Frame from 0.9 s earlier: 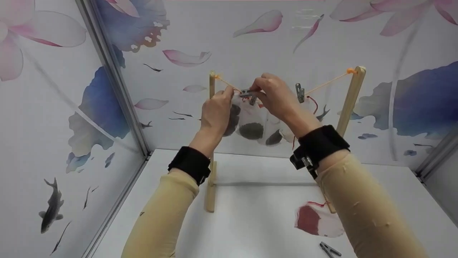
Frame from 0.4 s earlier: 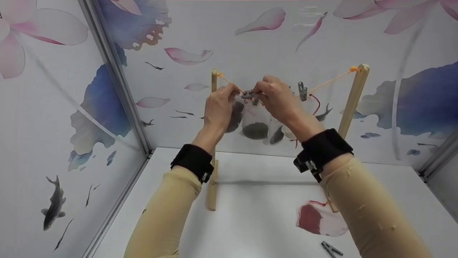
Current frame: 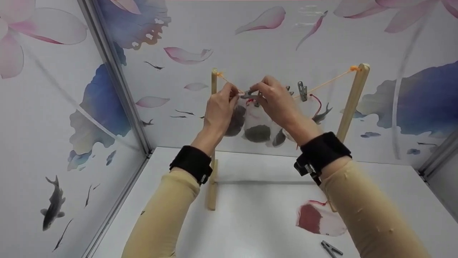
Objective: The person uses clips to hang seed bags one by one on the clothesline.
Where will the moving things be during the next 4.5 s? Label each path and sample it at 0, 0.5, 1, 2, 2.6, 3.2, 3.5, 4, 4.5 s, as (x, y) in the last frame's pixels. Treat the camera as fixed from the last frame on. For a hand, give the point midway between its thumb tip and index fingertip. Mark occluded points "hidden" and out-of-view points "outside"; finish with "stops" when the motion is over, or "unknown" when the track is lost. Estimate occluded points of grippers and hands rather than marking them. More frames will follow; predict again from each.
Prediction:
gray clip: (331, 249) (331, 249) (331, 249) (305, 255) (308, 253) (310, 253) (310, 254) (311, 254) (315, 252)
left hand: (241, 96) (247, 112) (277, 179) (309, 253) (308, 251) (307, 250) (307, 251) (309, 251) (316, 248)
right hand: (257, 96) (272, 103) (306, 167) (309, 255) (312, 254) (315, 251) (315, 250) (316, 250) (321, 250)

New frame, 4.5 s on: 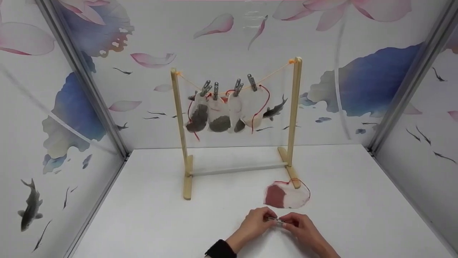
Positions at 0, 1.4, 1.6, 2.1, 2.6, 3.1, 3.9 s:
mesh bag of red seeds: (286, 196) (263, 198) (272, 188) (272, 146) (272, 115) (272, 103) hidden
gray clip: (278, 221) (290, 150) (288, 138) (279, 91) (277, 70) (275, 74) hidden
left hand: (279, 218) (268, 203) (269, 187) (272, 137) (271, 99) (270, 87) unknown
right hand: (284, 220) (296, 153) (295, 141) (287, 96) (284, 70) (282, 74) unknown

